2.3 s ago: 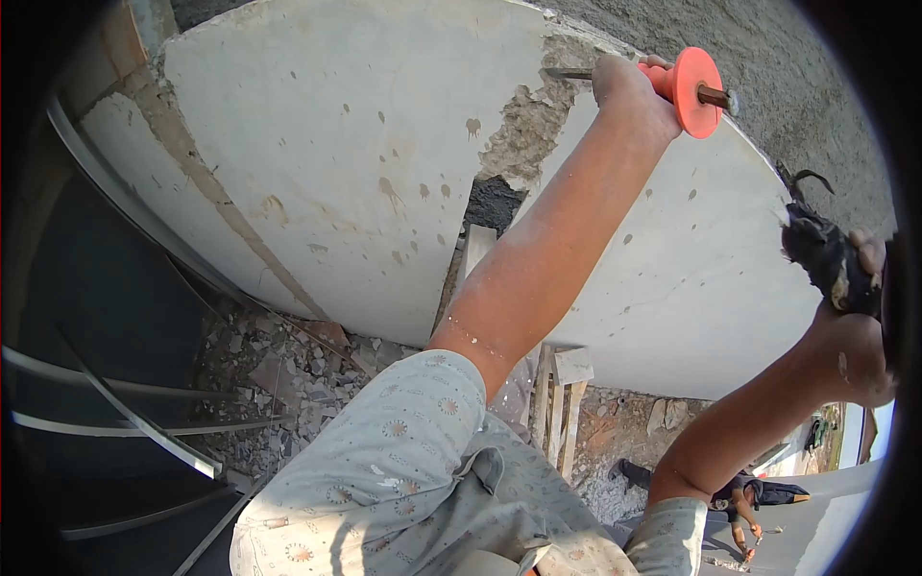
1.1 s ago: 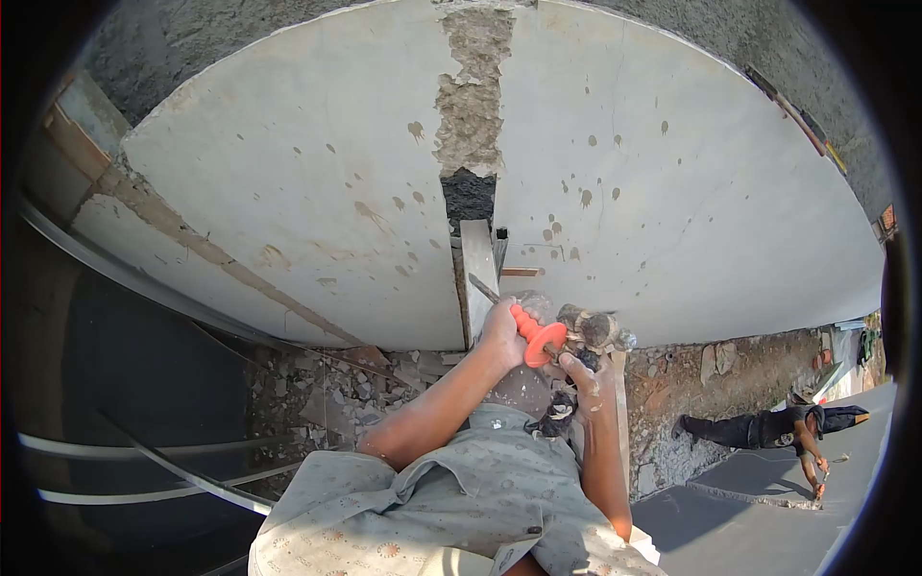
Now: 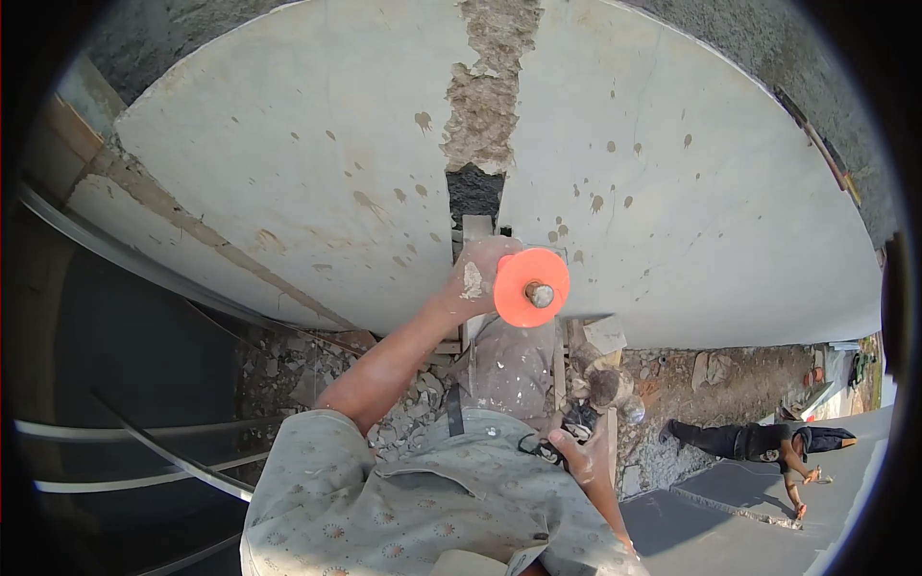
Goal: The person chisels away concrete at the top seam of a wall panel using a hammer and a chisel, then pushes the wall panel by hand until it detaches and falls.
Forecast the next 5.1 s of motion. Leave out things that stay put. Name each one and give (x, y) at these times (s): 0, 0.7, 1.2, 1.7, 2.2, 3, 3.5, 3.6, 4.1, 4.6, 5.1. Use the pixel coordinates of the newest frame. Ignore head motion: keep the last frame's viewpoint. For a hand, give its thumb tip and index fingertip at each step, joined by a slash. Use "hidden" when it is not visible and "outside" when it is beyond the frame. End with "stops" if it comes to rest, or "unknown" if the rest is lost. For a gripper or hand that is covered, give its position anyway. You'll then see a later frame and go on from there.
chisel with orange hand guard: (524, 284) (606, 94) (598, 60) (616, 39) (624, 37) (587, 45) (590, 44) (581, 45) (585, 20) (603, 129) (599, 82)
hammer with black-wrapped handle: (594, 403) (744, 422) (817, 288) (843, 241) (825, 204) (851, 462) hidden hidden hidden (869, 389) (847, 393)
left hand: (537, 286)/(525, 265) (608, 93)/(584, 74) (595, 65)/(576, 53) (600, 48)/(596, 37) (607, 44)/(593, 41) (587, 53)/(569, 49) (583, 53)/(566, 49) (580, 55)/(560, 54) (579, 29)/(574, 23) (592, 124)/(582, 114) (588, 86)/(582, 73)
right hand: (550, 435)/(569, 405) (706, 425)/(753, 379) (768, 227)/(769, 235) (820, 210)/(801, 203) (774, 167)/(779, 184) unknown

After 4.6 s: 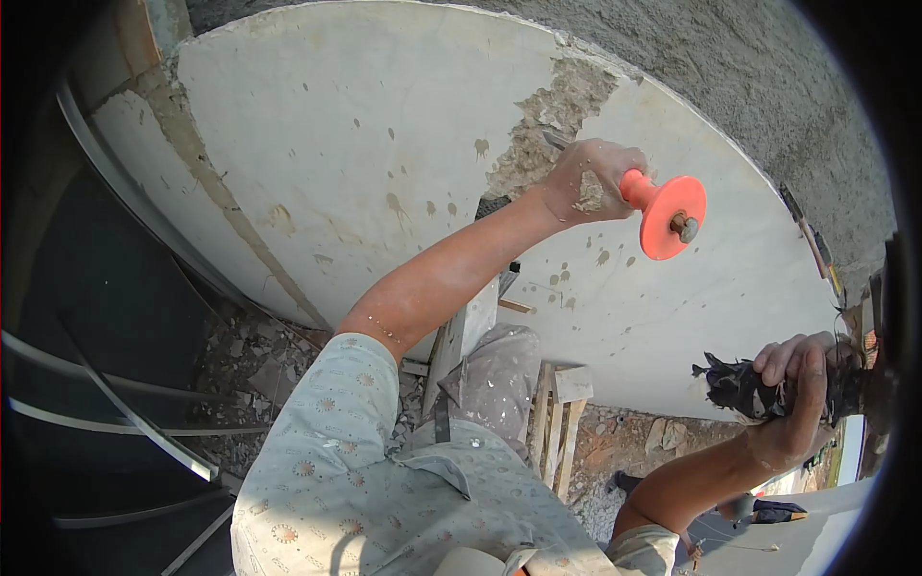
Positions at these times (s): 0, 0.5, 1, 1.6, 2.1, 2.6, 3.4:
chisel with orange hand guard: (644, 197) (650, 161) (654, 146) (652, 141) (664, 173) (654, 193) (576, 278)
hammer with black-wrapped handle: (821, 392) (804, 393) (804, 351) (732, 271) (819, 443) (763, 365) (634, 393)
left hand: (636, 192)/(632, 182) (640, 162)/(640, 151) (648, 149)/(636, 141) (651, 158)/(645, 148) (662, 173)/(660, 163) (651, 190)/(649, 180) (587, 289)/(570, 285)
right hand: (816, 352)/(807, 353) (830, 387)/(829, 383) (833, 327)/(825, 316) (692, 277)/(697, 283) (804, 411)/(798, 408) (733, 351)/(735, 349) (613, 392)/(616, 380)

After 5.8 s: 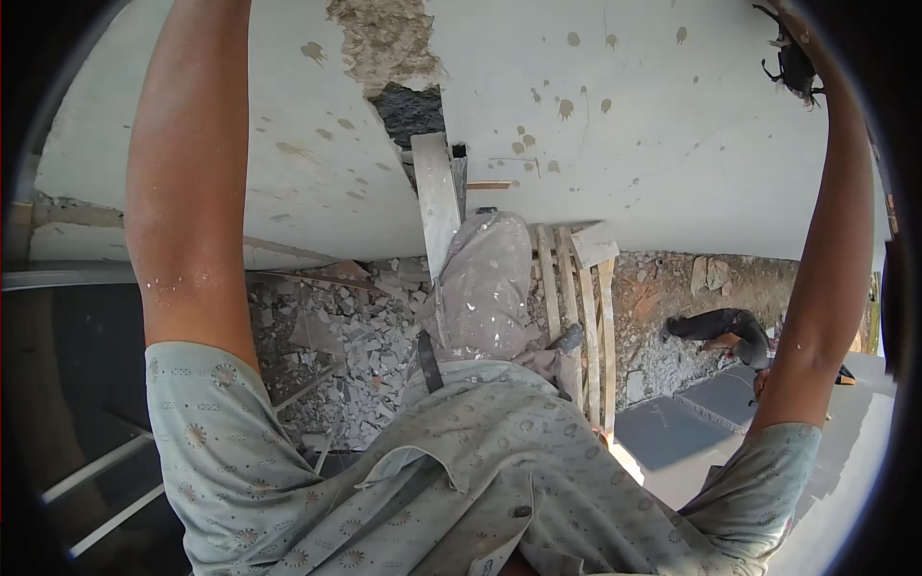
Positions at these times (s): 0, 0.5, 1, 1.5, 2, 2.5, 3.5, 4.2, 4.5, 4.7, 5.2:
hammer with black-wrapped handle: hidden (775, 71) (772, 49) (768, 30) hidden hidden hidden hidden hidden hidden hidden

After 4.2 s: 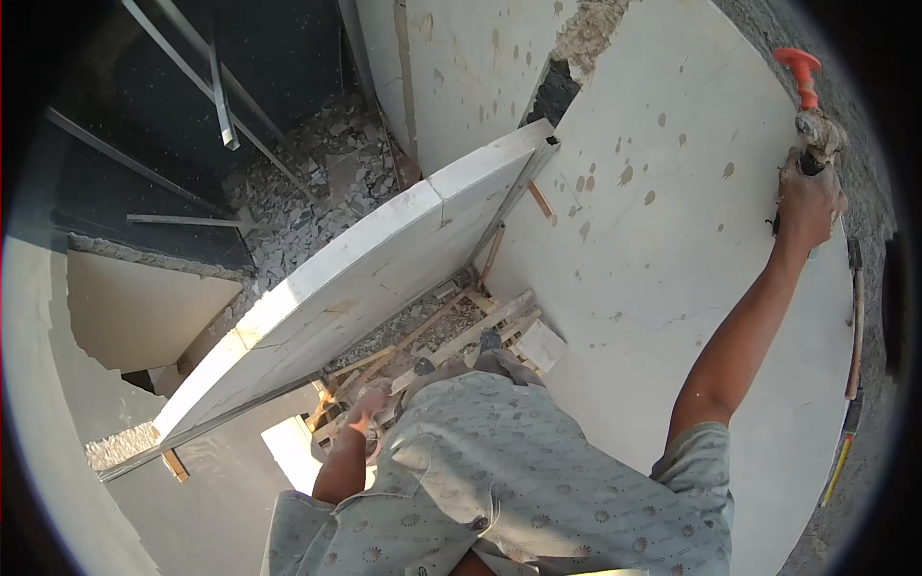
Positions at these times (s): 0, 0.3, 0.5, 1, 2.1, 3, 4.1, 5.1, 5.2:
chisel with orange hand guard: (804, 84) (806, 87) (807, 85) (806, 84) (807, 83) (809, 109) hidden hidden hidden
hammer with black-wrapped handle: (814, 158) (813, 159) (813, 159) (811, 159) (813, 159) (810, 181) hidden hidden hidden
left hand: (393, 392)/(394, 391) (401, 429)/(401, 421) (385, 416)/(387, 404) (437, 389)/(439, 381) (385, 347)/(386, 345) (371, 401)/(371, 400) (333, 352)/(327, 347) (364, 347)/(368, 350) (347, 363)/(352, 363)
right hand: (793, 150)/(814, 163) (793, 151)/(815, 164) (792, 148)/(814, 165) (793, 148)/(815, 161) (793, 153)/(816, 161) (790, 156)/(808, 157) (530, 437)/(535, 445) (560, 389)/(559, 399) (560, 387)/(560, 398)

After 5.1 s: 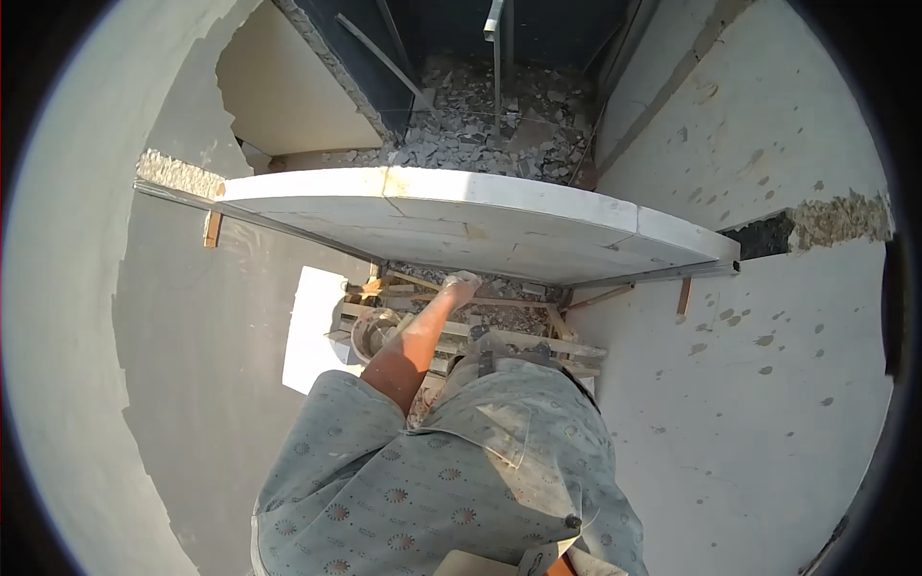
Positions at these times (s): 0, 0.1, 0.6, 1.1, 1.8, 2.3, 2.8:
chisel with orange hand guard: hidden hidden (573, 401) (554, 424) (588, 365) (577, 359) (575, 357)
hammer with black-wrapped handle: hidden hidden (588, 426) (557, 450) (591, 383) (582, 374) (583, 365)
left hand: (478, 280)/(478, 285) (457, 280)/(458, 284) (485, 232)/(480, 217) (553, 190)/(540, 170) (529, 173)/(518, 162) (511, 160)/(508, 141) (512, 166)/(509, 143)
right hand: (577, 445)/(567, 452) (579, 444)/(570, 451) (573, 428)/(564, 436) (550, 448)/(551, 451) (585, 384)/(593, 386) (580, 380)/(585, 378) (583, 374)/(589, 367)

